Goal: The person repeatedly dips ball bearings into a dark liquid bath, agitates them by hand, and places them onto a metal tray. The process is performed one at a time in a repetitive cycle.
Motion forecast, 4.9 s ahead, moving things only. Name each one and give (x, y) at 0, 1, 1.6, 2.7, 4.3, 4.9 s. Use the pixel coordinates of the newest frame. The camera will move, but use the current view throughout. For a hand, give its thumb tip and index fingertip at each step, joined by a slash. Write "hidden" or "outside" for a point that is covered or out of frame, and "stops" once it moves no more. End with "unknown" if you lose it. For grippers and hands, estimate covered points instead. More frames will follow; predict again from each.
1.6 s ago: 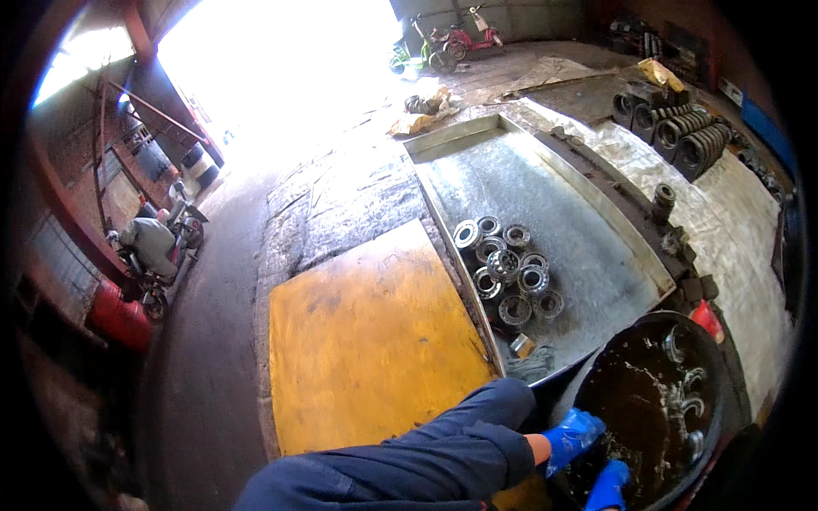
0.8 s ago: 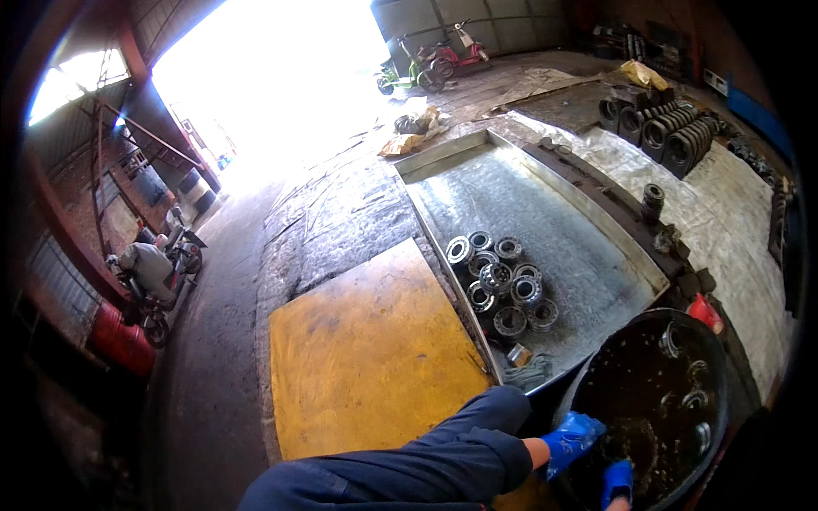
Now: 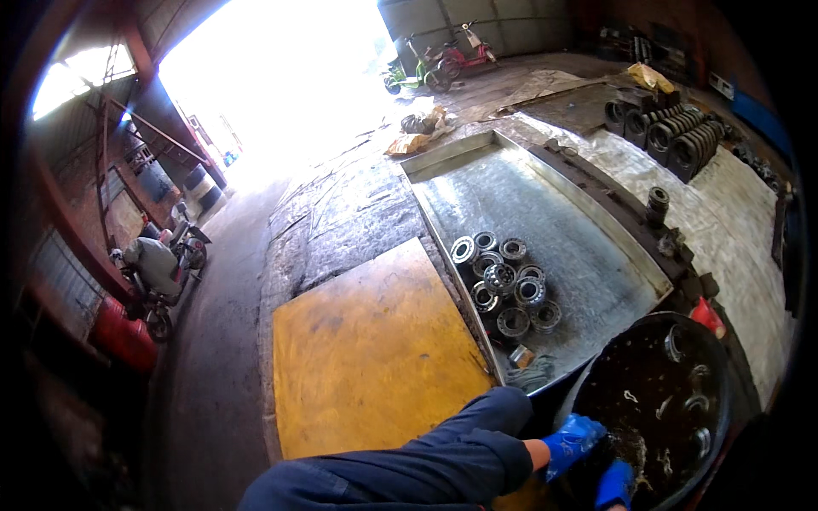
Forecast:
right hand: (611, 461)/(608, 467) (613, 465)/(613, 470) (611, 464)/(611, 468) (610, 460)/(612, 462) (604, 478)/(608, 477) (607, 473)/(611, 472)

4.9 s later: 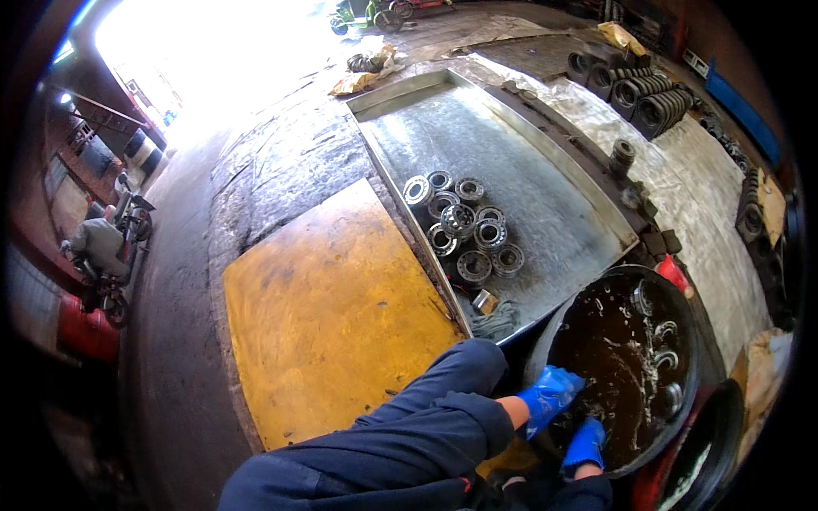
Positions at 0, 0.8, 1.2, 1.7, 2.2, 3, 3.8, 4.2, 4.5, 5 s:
right hand: (580, 421)/(583, 419) (578, 429)/(582, 427) (575, 416)/(576, 413) (565, 421)/(568, 420) (561, 424)/(562, 423) (553, 420)/(557, 419) (575, 422)/(578, 420) (579, 423)/(577, 426) (581, 425)/(585, 426) (585, 424)/(588, 425)

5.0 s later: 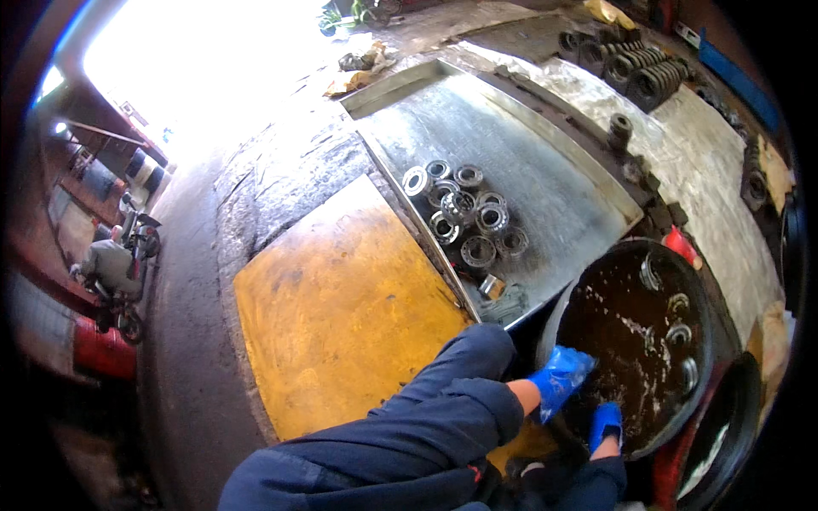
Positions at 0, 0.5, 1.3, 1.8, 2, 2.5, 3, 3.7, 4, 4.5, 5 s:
steel roller bearing: hidden hidden hidden hidden hidden hidden hidden hidden (597, 382) (626, 388) (637, 379)
left hand: (573, 370)/(580, 364) (565, 365)/(575, 354) (559, 359)/(570, 349) (565, 363)/(574, 353) (566, 362)/(575, 355) (565, 364)/(574, 354) (567, 365)/(577, 355) (565, 364)/(576, 352) (566, 360)/(575, 349) (562, 359)/(566, 348) (570, 367)/(575, 348)
right hand: (594, 399)/(596, 400) (577, 404)/(580, 399) (576, 389)/(579, 385) (580, 396)/(585, 391) (579, 394)/(583, 389) (575, 400)/(581, 392) (582, 388)/(583, 390) (576, 383)/(579, 384) (606, 391)/(613, 391) (636, 401)/(635, 393) (642, 401)/(647, 391)

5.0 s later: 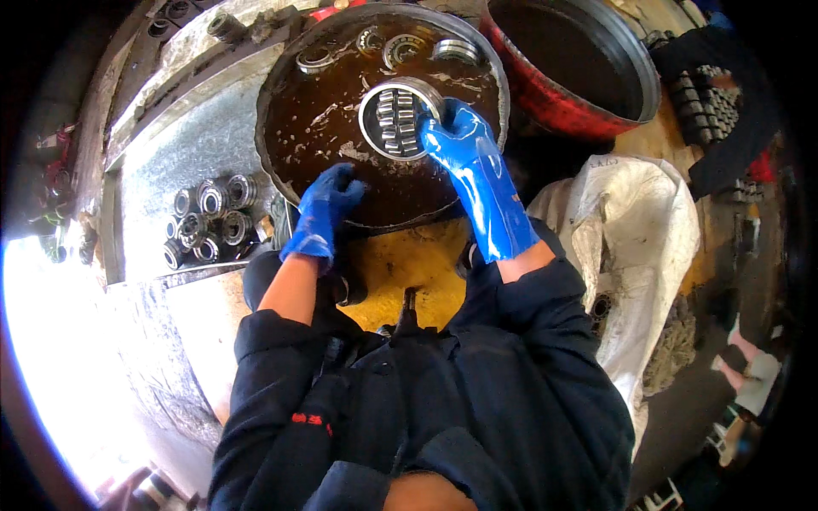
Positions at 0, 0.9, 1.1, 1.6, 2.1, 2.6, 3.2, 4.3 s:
steel roller bearing: (399, 119) (380, 146) (369, 146) (358, 151) (336, 150) (334, 148) (352, 150) (376, 134)
left hand: (363, 182)/(352, 165) (372, 153)/(366, 121) (378, 142)/(371, 124) (351, 115)/(390, 119) (334, 121)/(369, 115) (338, 133)/(346, 123) (335, 134)/(349, 133) (352, 119)/(359, 110)
right hand: (430, 124)/(432, 110) (407, 147)/(419, 129) (410, 139)/(409, 134) (411, 138)/(404, 132) (421, 98)/(396, 114) (417, 108)/(399, 111) (413, 128)/(408, 124) (371, 108)/(366, 91)

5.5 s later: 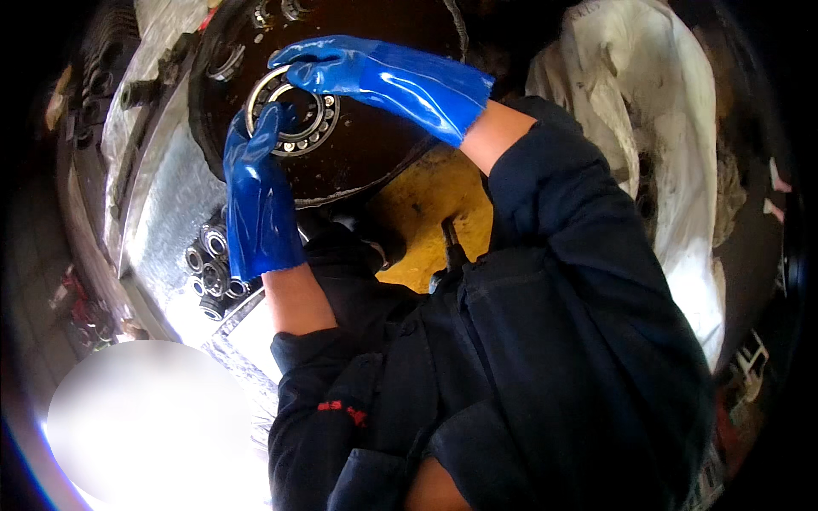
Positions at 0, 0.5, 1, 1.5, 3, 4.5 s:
steel roller bearing: (293, 110) (360, 96) (203, 239) (175, 249) stops
left hand: (271, 106)/(281, 92) (264, 146)/(280, 128) (195, 283)/(185, 279) (174, 199)/(176, 174) (176, 161)/(188, 137) (174, 164)/(177, 136)
right hand: (274, 91)/(265, 77) (320, 77)/(314, 77) (342, 92)/(341, 88) (368, 104)/(368, 93) (378, 76)/(376, 70) (378, 127)/(377, 99)

